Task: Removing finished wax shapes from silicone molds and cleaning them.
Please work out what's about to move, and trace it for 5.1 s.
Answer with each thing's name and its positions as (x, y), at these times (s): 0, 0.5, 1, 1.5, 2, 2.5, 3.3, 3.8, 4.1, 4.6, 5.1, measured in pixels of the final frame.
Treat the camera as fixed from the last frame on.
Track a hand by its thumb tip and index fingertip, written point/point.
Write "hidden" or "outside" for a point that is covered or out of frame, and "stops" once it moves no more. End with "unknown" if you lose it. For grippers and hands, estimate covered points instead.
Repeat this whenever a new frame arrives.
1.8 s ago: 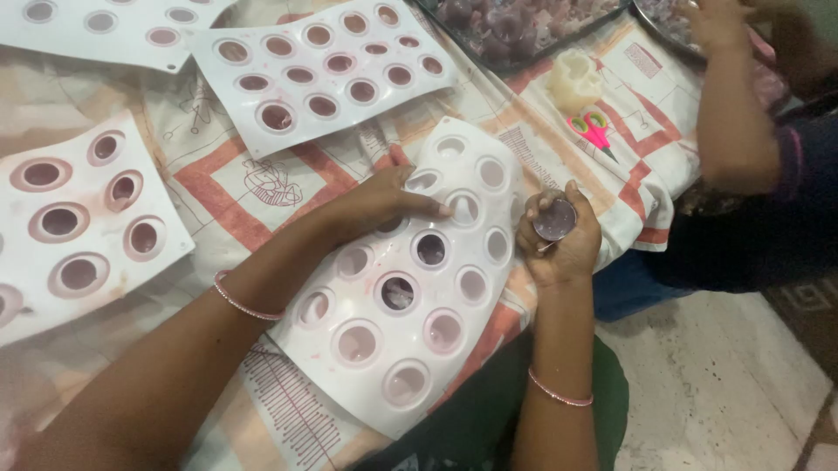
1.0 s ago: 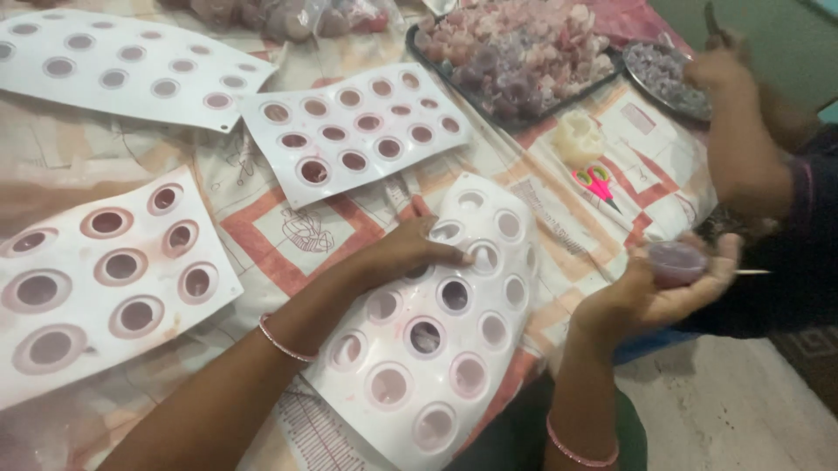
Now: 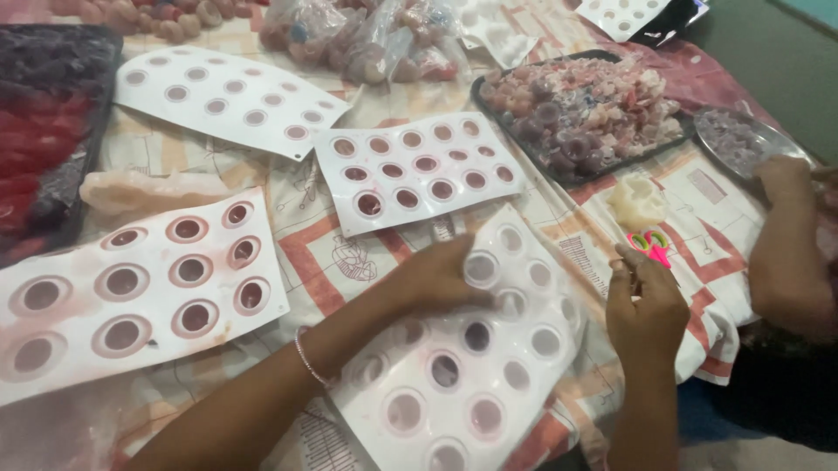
white silicone mold: (461, 351) (458, 322) (458, 322) (458, 322) (469, 325) (462, 316) (488, 314) (514, 271) (528, 279) (519, 300) (522, 310)
purple wax shape: (477, 336) (471, 306) (471, 306) (471, 306) (471, 306) (471, 306) (514, 299) (528, 274) (532, 287) (526, 297) (526, 307)
purple wax shape: (444, 370) (438, 343) (438, 343) (438, 343) (438, 343) (438, 343) (480, 338) (486, 325) (488, 332) (485, 343) (485, 349)
wooden toothpick: (670, 305) (614, 287) (607, 273) (600, 258) (591, 258) (622, 282) hidden hidden hidden hidden hidden
left hand: (500, 306)/(486, 254) (487, 243)/(482, 219) (507, 296)/(508, 256) (498, 314)/(486, 254) (506, 297)/(481, 235) (486, 238)/(463, 209) (510, 292)/(495, 239) (516, 263)/(512, 208) (531, 277)/(528, 228) (532, 284)/(523, 230) (544, 286)/(509, 282)
right hand: (624, 265)/(624, 247) (596, 272)/(595, 255) (602, 266)/(595, 255) (597, 275)/(602, 235) (594, 268)/(584, 262) (612, 287)/(605, 278) (538, 296)/(534, 323) (507, 313)/(514, 313) (547, 323)/(540, 289) (532, 321)/(536, 300) (505, 340)/(518, 286)

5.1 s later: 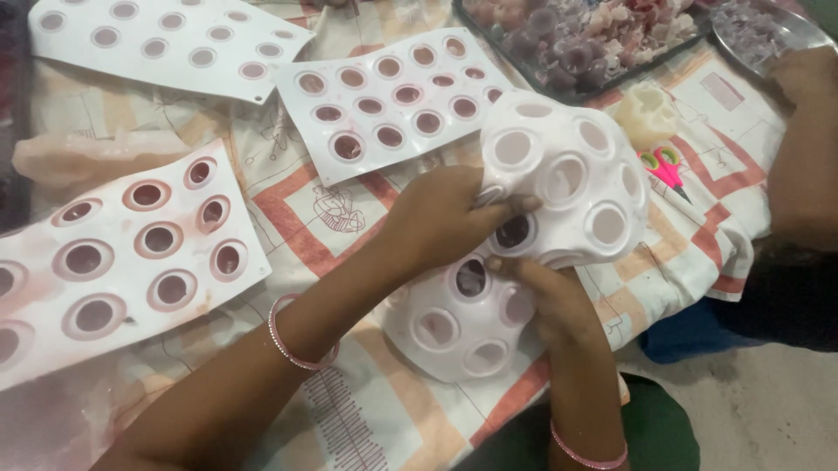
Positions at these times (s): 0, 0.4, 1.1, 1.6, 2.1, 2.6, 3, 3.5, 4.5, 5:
white silicone mold: (511, 235) (496, 241) (495, 251) (511, 243) (499, 266) (488, 270) (487, 261) (510, 257) (525, 267) (521, 247)
purple wax shape: (512, 230) (495, 231) (492, 228) (502, 235) (496, 240) (499, 230) (503, 222) (515, 229) (548, 240) (546, 246)
purple wax shape: (471, 277) (465, 277) (470, 276) (475, 285) (469, 293) (473, 282) (476, 276) (492, 280) (523, 296) (508, 284)
left hand: (531, 207)/(496, 207) (508, 196)/(500, 208) (490, 192)/(503, 209) (496, 190)/(510, 206) (505, 196)/(514, 213) (500, 207)/(498, 211) (495, 184)/(459, 205) (506, 265)/(491, 223) (528, 280)/(528, 251) (517, 266)/(522, 240)
right hand: (495, 267)/(506, 211) (487, 272)/(493, 230) (496, 265)/(498, 239) (513, 274)/(514, 232) (504, 283)/(513, 229) (511, 272)/(507, 230) (522, 246)/(523, 220) (528, 226)/(546, 204) (575, 215)/(547, 204) (565, 221)/(543, 212)

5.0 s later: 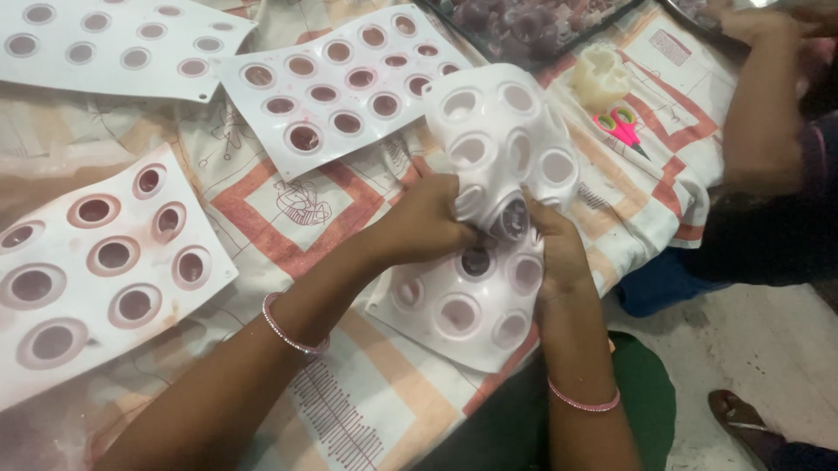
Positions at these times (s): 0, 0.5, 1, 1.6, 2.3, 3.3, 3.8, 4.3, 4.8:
white silicone mold: (487, 222) (469, 223) stops
purple wax shape: (512, 218) (474, 193) (478, 203) (487, 198) (496, 196) (499, 200) (503, 202) (508, 205) (508, 212)
purple wax shape: (475, 260) (462, 241) (466, 246) stops
left hand: (484, 242)/(487, 215) (462, 217)/(466, 195) (468, 219)/(467, 191) (463, 226)/(472, 188) (470, 221)/(469, 187) (462, 214)/(468, 182) (466, 215)/(469, 184) (466, 214)/(462, 187) (467, 215)/(462, 183)
right hand: (528, 192)/(506, 185) (554, 178)/(558, 179) (468, 226)/(488, 192) (503, 199)/(502, 191) (471, 215)/(496, 167) (483, 211)/(498, 180) (489, 208)/(495, 184) (496, 205)/(494, 193) (533, 184)/(501, 192)

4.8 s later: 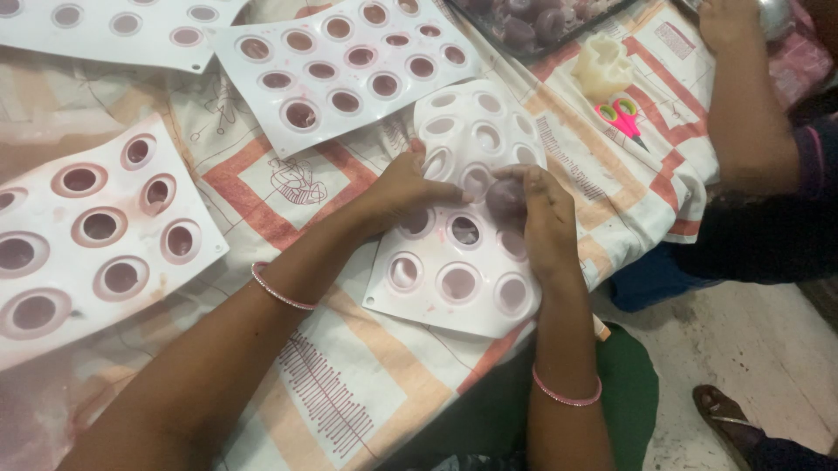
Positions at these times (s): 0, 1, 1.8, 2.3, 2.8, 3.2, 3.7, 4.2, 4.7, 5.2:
white silicone mold: (465, 212) (463, 208) (459, 201) (463, 208) (464, 206) (459, 195) (432, 167) stops
purple wax shape: (505, 199) (494, 197) (488, 263) hidden hidden hidden hidden hidden hidden hidden
purple wax shape: (465, 230) (460, 228) (451, 223) (456, 230) (456, 227) (452, 214) (422, 183) stops
left hand: (465, 200)/(460, 168) (459, 196)/(459, 173) (466, 193)/(460, 158) (462, 193)/(460, 166) (458, 197)/(450, 174) (447, 170)/(443, 152) (432, 129)/(396, 38) (460, 161)/(438, 177) (469, 176)/(448, 161) (421, 160)/(431, 110)
right hand: (532, 171)/(500, 179) (504, 190)/(492, 177) (465, 289)/(479, 237) (571, 54)/(594, 43) (539, 175)/(535, 168) (579, 186)/(565, 166) (640, 151)/(657, 117) (585, 166)/(575, 145) (544, 173)/(539, 141) (508, 226)/(495, 205)

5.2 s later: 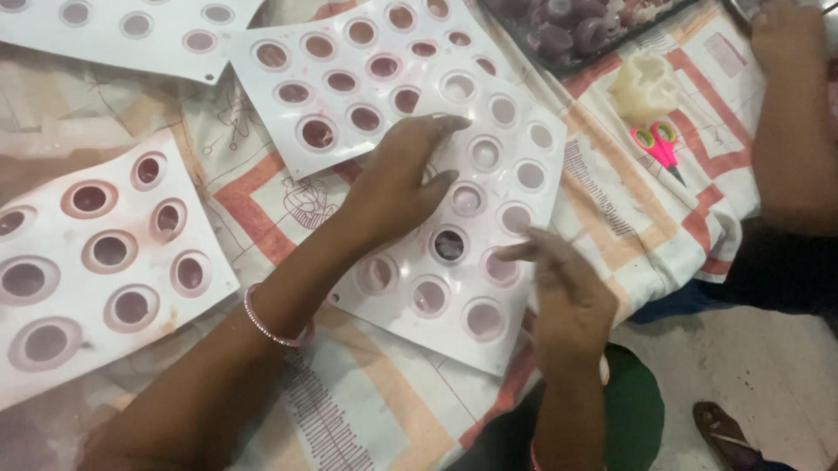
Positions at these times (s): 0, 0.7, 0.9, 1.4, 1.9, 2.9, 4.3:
white silicone mold: (458, 216) (493, 218) (535, 226) (538, 231) (537, 231) (538, 230) (525, 228)
purple wax shape: (449, 245) hidden hidden hidden (554, 230) (552, 232) (591, 232)
wooden toothpick: hidden hidden hidden (598, 276) (600, 282) (617, 303) (621, 279)
left hand: (449, 177)/(465, 124) (481, 166)/(489, 133) (513, 308)/(514, 235) (508, 287)/(529, 244) (518, 275)/(543, 238) (509, 265)/(522, 246) (526, 261)/(508, 244)
right hand: (542, 260)/(528, 234) (559, 307)/(545, 271) (612, 246)/(597, 234) (531, 332)/(560, 259) (555, 308)/(579, 260) (547, 306)/(588, 300) (535, 290)/(567, 282)

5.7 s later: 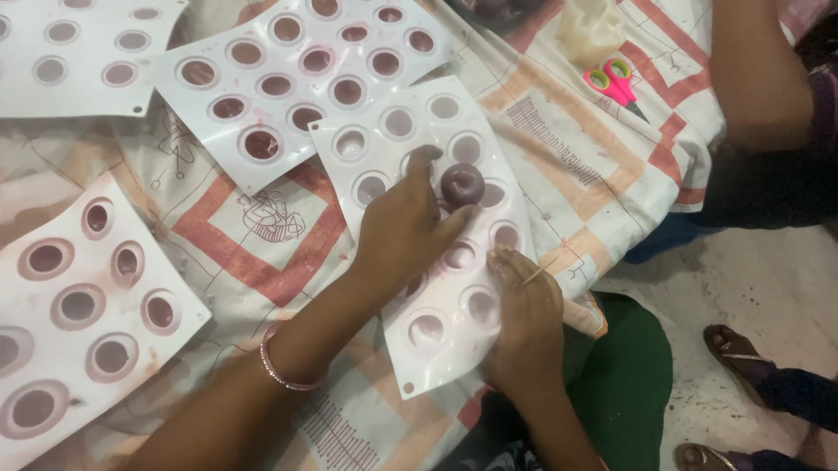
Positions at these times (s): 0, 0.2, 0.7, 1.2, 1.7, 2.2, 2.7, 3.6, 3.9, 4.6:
white silicone mold: (439, 229) (439, 238) (439, 249) stops
purple wax shape: (461, 186) (458, 192) (467, 202) (473, 205) (468, 207) (473, 205) (474, 208) (476, 202) (476, 199) (484, 215)
wooden toothpick: (538, 272) (548, 278) (566, 152) (523, 161) (522, 162) (519, 160) (518, 162) (521, 157) (523, 161) (511, 162)
left hand: (471, 212)/(439, 162) (473, 216)/(449, 171) (483, 228)/(448, 177) (478, 234)/(457, 181) (480, 234)/(455, 203) (475, 237)/(454, 209) (482, 236)/(454, 214) (488, 219)/(464, 199) (479, 204)/(459, 204) (464, 189)/(455, 210)
right hand: (485, 305)/(496, 257) (482, 354)/(504, 255) (487, 225)/(486, 187) (477, 213)/(468, 190) (494, 194)/(473, 180) (472, 216)/(476, 183) (478, 211)/(473, 192) (513, 185)/(478, 182) (502, 195)/(474, 188) (456, 247)/(469, 192)

